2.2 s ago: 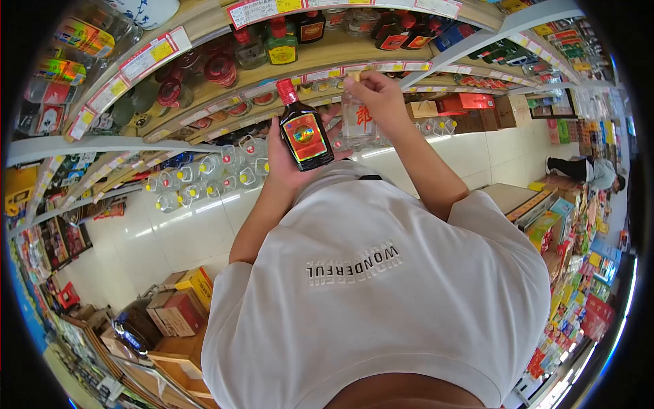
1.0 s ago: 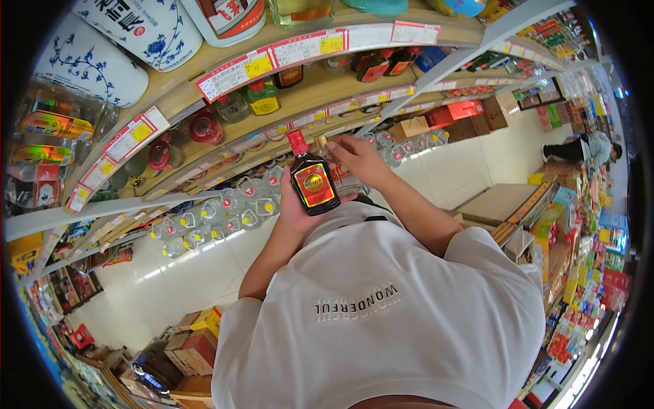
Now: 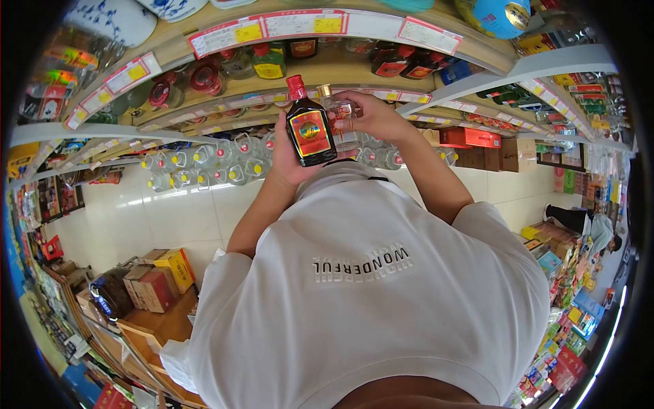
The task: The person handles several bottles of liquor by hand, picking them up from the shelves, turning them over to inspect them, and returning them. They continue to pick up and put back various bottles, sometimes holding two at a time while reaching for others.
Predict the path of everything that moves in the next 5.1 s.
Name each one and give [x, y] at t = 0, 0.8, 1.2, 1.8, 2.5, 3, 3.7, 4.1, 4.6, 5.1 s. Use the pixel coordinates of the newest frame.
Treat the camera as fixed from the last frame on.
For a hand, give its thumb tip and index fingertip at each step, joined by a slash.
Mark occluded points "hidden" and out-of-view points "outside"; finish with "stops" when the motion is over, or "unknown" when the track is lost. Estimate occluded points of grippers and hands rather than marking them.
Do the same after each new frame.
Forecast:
dark flat liquor bottle with red cap and shiny red label: [310, 130] [250, 175] [246, 167] [267, 150] [262, 150] [236, 171] [273, 162] [269, 171] [245, 181] [237, 171]
clear liquor bottle with gold cap: [339, 121] [286, 162] [291, 149] [355, 64] [352, 60] [353, 51] [361, 49] stops
left hand: [284, 108]/[324, 105] [229, 153]/[261, 153] [226, 145]/[255, 146] [242, 131]/[284, 132] [236, 133]/[277, 130] [213, 153]/[247, 150] [247, 143]/[288, 143] [242, 151]/[290, 153] [223, 158]/[264, 165] [212, 157]/[251, 151]
right hand: [337, 122]/[332, 99] [276, 169]/[279, 141] [285, 156]/[292, 130] [349, 69]/[363, 48] [350, 67]/[365, 44] [332, 59]/[362, 53] [350, 58]/[371, 52] [350, 56]/[374, 52] [349, 82]/[363, 71] [275, 82]/[294, 59]

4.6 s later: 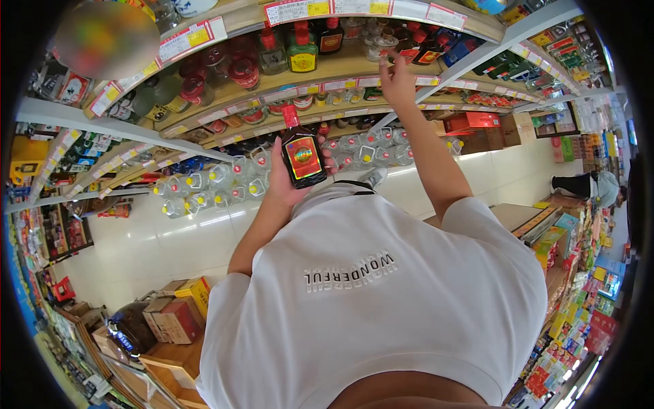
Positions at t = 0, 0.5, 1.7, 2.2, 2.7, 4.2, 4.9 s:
dark flat liquor bottle with red cap and shiny red label: [301, 155] [297, 143] [293, 145] [309, 102] [304, 60] [308, 54] [305, 54]
green bottle with yellow label and red cap: [302, 54] [302, 54] [351, 123] [384, 126] [408, 108] [380, 71] [342, 53]
left hand: [276, 135]/[320, 137] [266, 132]/[310, 121] [263, 128]/[317, 125] [309, 85]/[319, 80] [317, 58]/[302, 46] [305, 54]/[298, 39] [302, 57]/[291, 40]
right hand: [381, 64]/[390, 55] [314, 68]/[327, 49] [351, 116]/[343, 108] [385, 117]/[378, 108] [410, 101]/[399, 88] [379, 76]/[381, 63] [343, 58]/[350, 44]

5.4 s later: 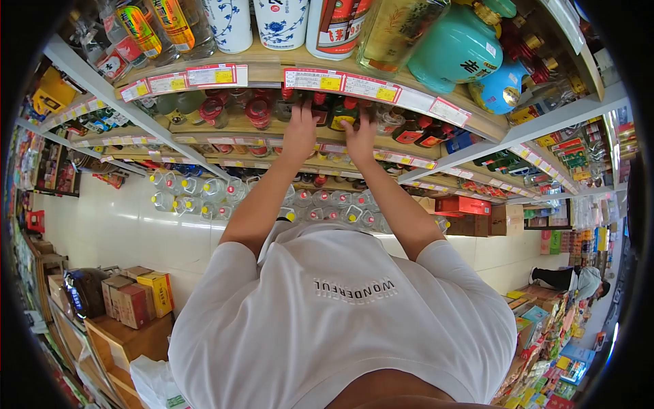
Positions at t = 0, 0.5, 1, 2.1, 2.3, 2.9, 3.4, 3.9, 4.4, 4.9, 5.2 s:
small glass liquor cup with red lid: [260, 111] [260, 111] [259, 113] [259, 111] [259, 111] [258, 113] [249, 121] [364, 204] [454, 214] [480, 224] [487, 229]
left hand: [317, 118]/[309, 99] [258, 136]/[240, 121] [271, 123]/[243, 107] [271, 121]/[245, 105] [273, 122]/[246, 104] [269, 124]/[246, 105] [265, 130]/[243, 111] [362, 221]/[354, 186] [433, 186]/[428, 160] [454, 139]/[444, 122] [454, 146]/[446, 134]
right hand: [344, 121]/[363, 105] [341, 121]/[360, 116] [347, 125]/[360, 120] [343, 122]/[354, 121] [346, 123]/[354, 122] [348, 123]/[355, 122] [357, 147]/[368, 137] [367, 206]/[368, 193] [449, 212]/[444, 204] [474, 222]/[467, 212] [481, 228]/[471, 216]

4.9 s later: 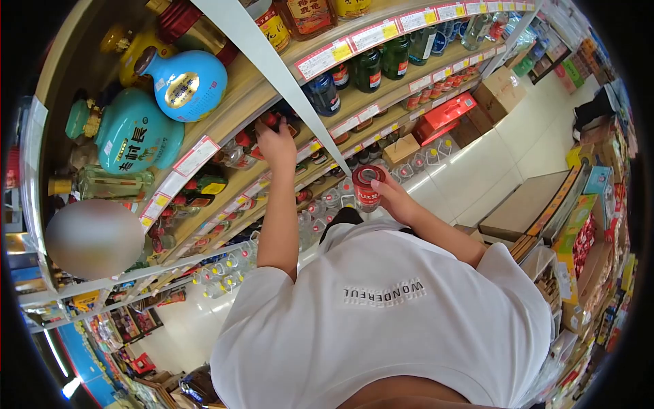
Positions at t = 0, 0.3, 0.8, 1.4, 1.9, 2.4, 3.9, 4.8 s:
small glass liquor cup with red lid: [368, 186] [378, 187] [363, 184] [300, 160] [286, 137] [278, 131] stops
amber flat liquor bottle with red cap and shiny label: [283, 124] [284, 127] [287, 160] [284, 231] [274, 258] [235, 270] [249, 263] [278, 256]
left hand: [284, 118]/[261, 116] [287, 126]/[269, 126] [271, 153]/[257, 152] [244, 218]/[245, 215] [235, 248]/[237, 249] [199, 262]/[201, 263] [170, 236]/[170, 236] [175, 216]/[165, 216]
right hand: [372, 181]/[364, 171] [383, 185]/[373, 173] [359, 202]/[355, 174] [294, 179]/[296, 148] [278, 151]/[286, 119] [276, 145]/[282, 115] [227, 250]/[227, 273] [263, 241]/[255, 262]

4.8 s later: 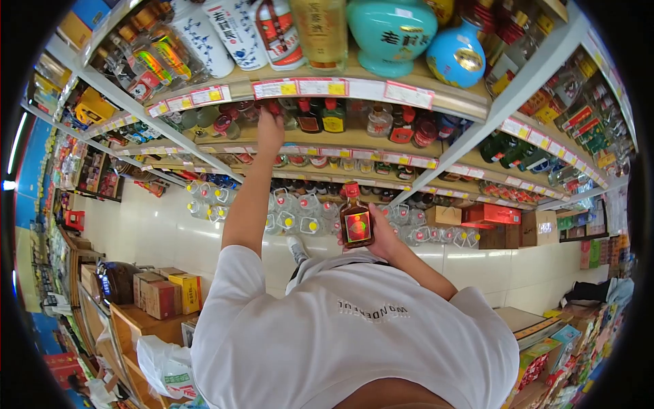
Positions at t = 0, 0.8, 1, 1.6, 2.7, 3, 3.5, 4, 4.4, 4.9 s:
amber flat liquor bottle with red cap and shiny label: [357, 223] [276, 182] [253, 189] [257, 149] [277, 123] [274, 124] [272, 124] [273, 118] [277, 117] [279, 115]
clear bottle with red cap and white label: [287, 117] [249, 206] [227, 208] [215, 209] [207, 204] [205, 205] [211, 203] [210, 203] [217, 202] [212, 203]
left hand: [280, 114]/[268, 106] [236, 174]/[241, 173] [212, 180]/[222, 178] [203, 202]/[210, 189] [197, 197]/[204, 187] [195, 197]/[202, 188] [203, 195]/[210, 188] [204, 196]/[212, 189] [210, 196]/[218, 187] [205, 196]/[212, 188]
right hand: [373, 201]/[343, 212] [275, 170]/[270, 174] [252, 177]/[249, 180] [252, 146]/[260, 135] [273, 125]/[283, 113] [270, 128]/[281, 116] [269, 131]/[276, 120] [272, 133]/[262, 115] [277, 130]/[268, 112] [279, 129]/[270, 110]

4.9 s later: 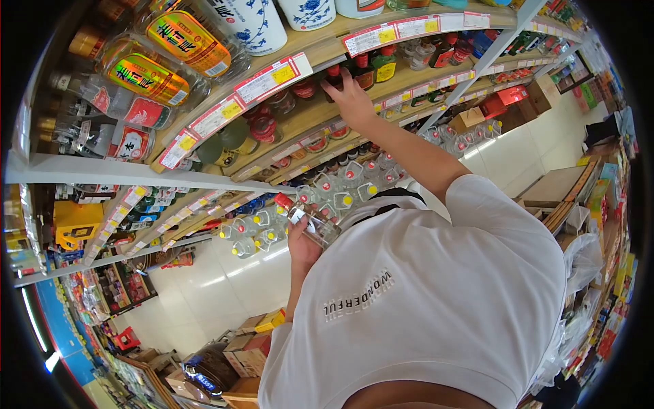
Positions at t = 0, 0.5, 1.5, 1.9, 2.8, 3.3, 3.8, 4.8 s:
clear bottle with red cap and white label: [308, 222] [315, 210] [315, 116] [309, 102] stops
small glass liquor cup with red lid: [266, 129] [266, 129] [266, 129] [264, 128] [271, 178] [286, 199] [356, 171] [432, 146]
left hand: [305, 218]/[302, 205] [316, 206]/[309, 192] [282, 147]/[257, 145] [285, 128]/[254, 134] [271, 184]/[254, 168] [271, 205]/[280, 182] [347, 172]/[356, 157] [434, 146]/[419, 136]
right hand: [341, 98]/[323, 82] [338, 152]/[337, 140] [305, 114]/[311, 95] [299, 104]/[309, 89] [306, 102]/[313, 82] [336, 120]/[338, 105] [376, 153]/[376, 153] [423, 59]/[432, 61]

